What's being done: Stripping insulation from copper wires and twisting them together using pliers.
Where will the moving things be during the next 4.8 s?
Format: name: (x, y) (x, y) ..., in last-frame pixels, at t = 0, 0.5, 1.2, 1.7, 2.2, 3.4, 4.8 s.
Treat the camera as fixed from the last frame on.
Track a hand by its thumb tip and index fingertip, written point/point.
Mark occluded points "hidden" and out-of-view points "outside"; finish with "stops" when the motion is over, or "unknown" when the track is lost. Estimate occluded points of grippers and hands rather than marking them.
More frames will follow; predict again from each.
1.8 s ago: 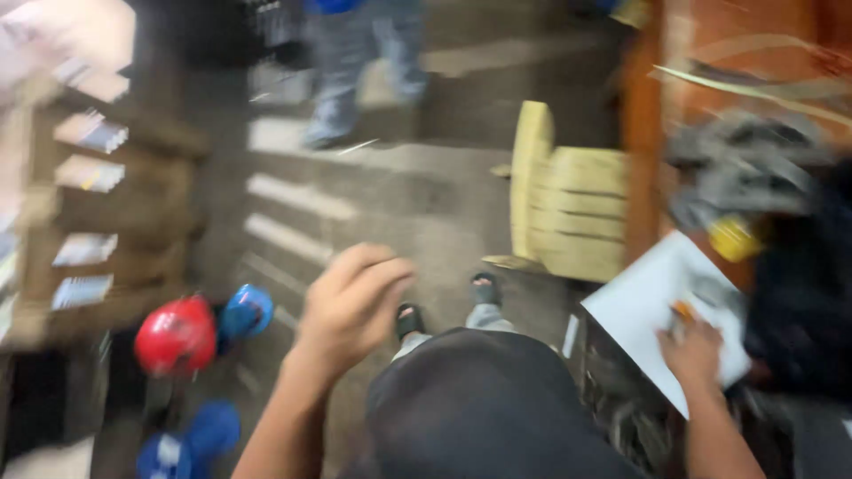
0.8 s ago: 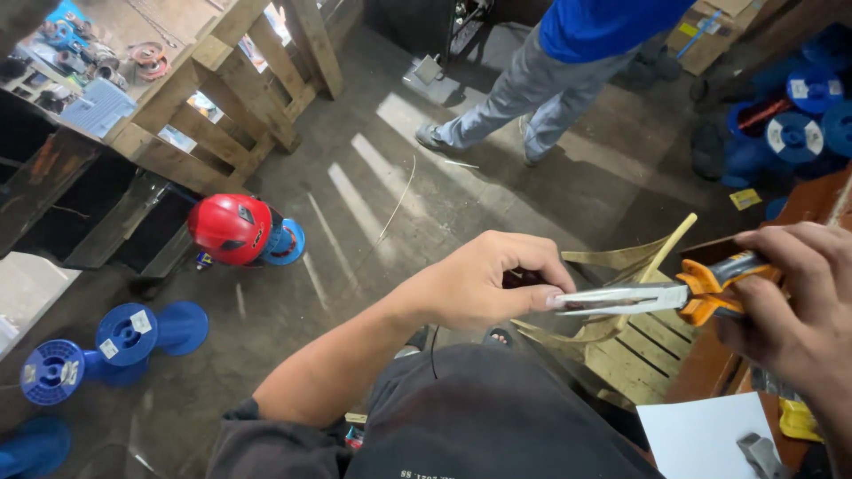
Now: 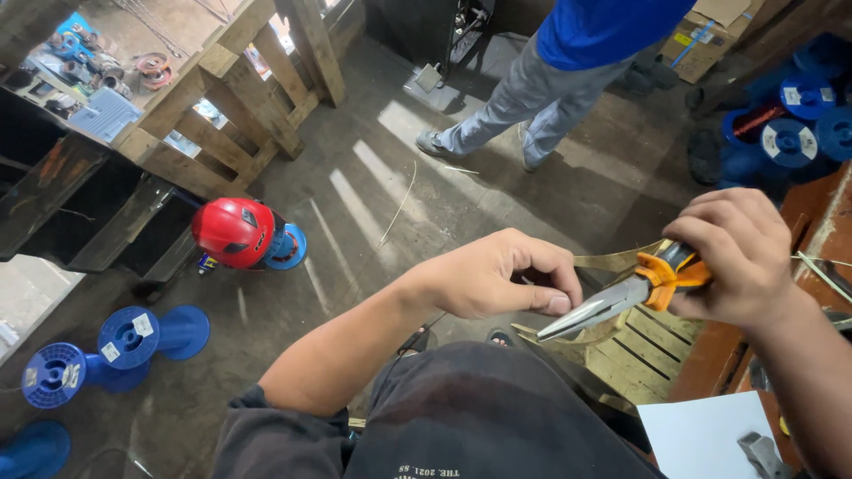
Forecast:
orange-handled needle-nose pliers: (642, 285) (627, 292) (619, 305) (563, 300) (470, 303) hidden hidden
folded copper wire piece: (578, 305) (561, 291) (540, 290) hidden hidden hidden (428, 271)
left hand: (569, 307)/(573, 314) (568, 295)/(574, 300) (586, 299)/(593, 298) (534, 291)/(546, 287) (299, 313)/(308, 307) (350, 308)/(361, 306) (408, 284)/(417, 277)
right hand: (651, 286)/(669, 231) (636, 291)/(639, 263) (585, 315)/(597, 281) (537, 309)/(538, 312) (461, 319)/(463, 316) unknown

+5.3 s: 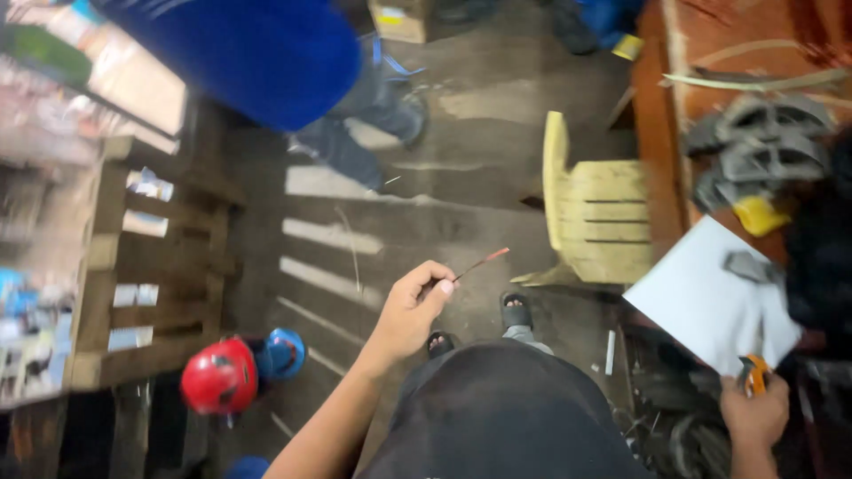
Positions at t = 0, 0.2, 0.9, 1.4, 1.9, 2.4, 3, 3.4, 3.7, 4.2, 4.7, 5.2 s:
orange-handled needle-nose pliers: (756, 365) (759, 338) (756, 325) stops
folded copper wire piece: (473, 267) (514, 218) (481, 264) (481, 297) (586, 352) (759, 332) outside outside outside outside (646, 297) outside
left hand: (448, 282)/(454, 291) (500, 241)/(499, 244) (477, 217)/(487, 216) (482, 272)/(483, 258) (595, 353)/(593, 349) (747, 371)/(747, 368) outside outside outside outside (632, 302)/(620, 299) outside
right hand: (728, 373)/(767, 372) (738, 357)/(775, 346) (522, 337)/(514, 306) (500, 348)/(498, 346) (589, 394)/(590, 394) outside outside outside outside outside outside outside

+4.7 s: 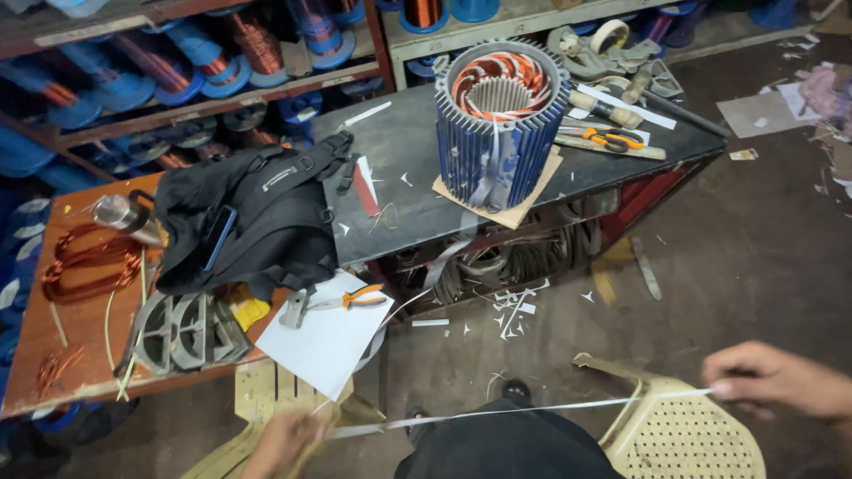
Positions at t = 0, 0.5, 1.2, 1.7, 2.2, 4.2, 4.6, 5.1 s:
folded copper wire piece: (319, 410) (514, 342) (297, 307) (333, 427) hidden (383, 381) (487, 349) (458, 324)
long white binding tape: (506, 411) (522, 379) (501, 363) (552, 395) (563, 393) outside (486, 401) (515, 406)
left hand: (326, 421)/(323, 435) (502, 379)/(510, 357) (281, 356)/(279, 364) (305, 427)/(301, 434) (375, 375)/(373, 371) (387, 416)/(393, 397) (504, 377)/(510, 361) (444, 394)/(452, 389)
right hand: (699, 390)/(721, 404) (519, 376)/(522, 384) (681, 356)/(682, 378) unknown

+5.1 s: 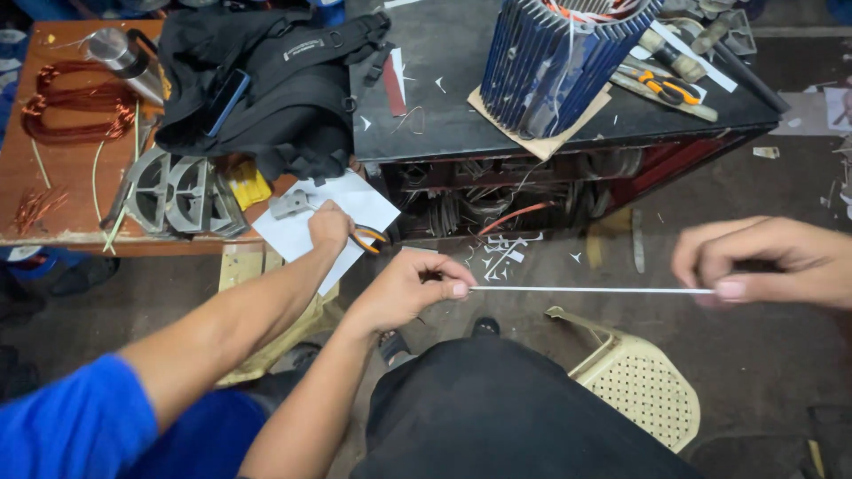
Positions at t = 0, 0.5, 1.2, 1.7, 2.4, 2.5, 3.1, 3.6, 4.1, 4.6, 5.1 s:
folded copper wire piece: (495, 224) (458, 212) (457, 237) (464, 250) (475, 258) (476, 251) (484, 261) (481, 262) (479, 264) (480, 257) (478, 278)
long white binding tape: (572, 289) (569, 227) (462, 284) (453, 275) (460, 297) (461, 292) (459, 304) (450, 305) (449, 305) (443, 289) (449, 298)
left hand: (466, 288)/(474, 285) (448, 245)/(469, 241) (462, 287)/(467, 283) (449, 290)/(452, 284) (455, 301)/(460, 297) (449, 298)/(456, 293) (455, 306)/(457, 304) (444, 304)/(447, 306) (441, 305)/(445, 307) (441, 303)/(439, 300) (442, 309)/(441, 310)
right hand: (716, 290)/(739, 311) (590, 257)/(579, 234) (457, 270)/(461, 274) (461, 277)/(471, 285) (470, 283)/(472, 290) (478, 277)/(470, 278) (474, 294)/(468, 289) (465, 297)/(460, 295) (462, 300)/(455, 296) (455, 287)/(457, 284) (464, 278)/(453, 272)

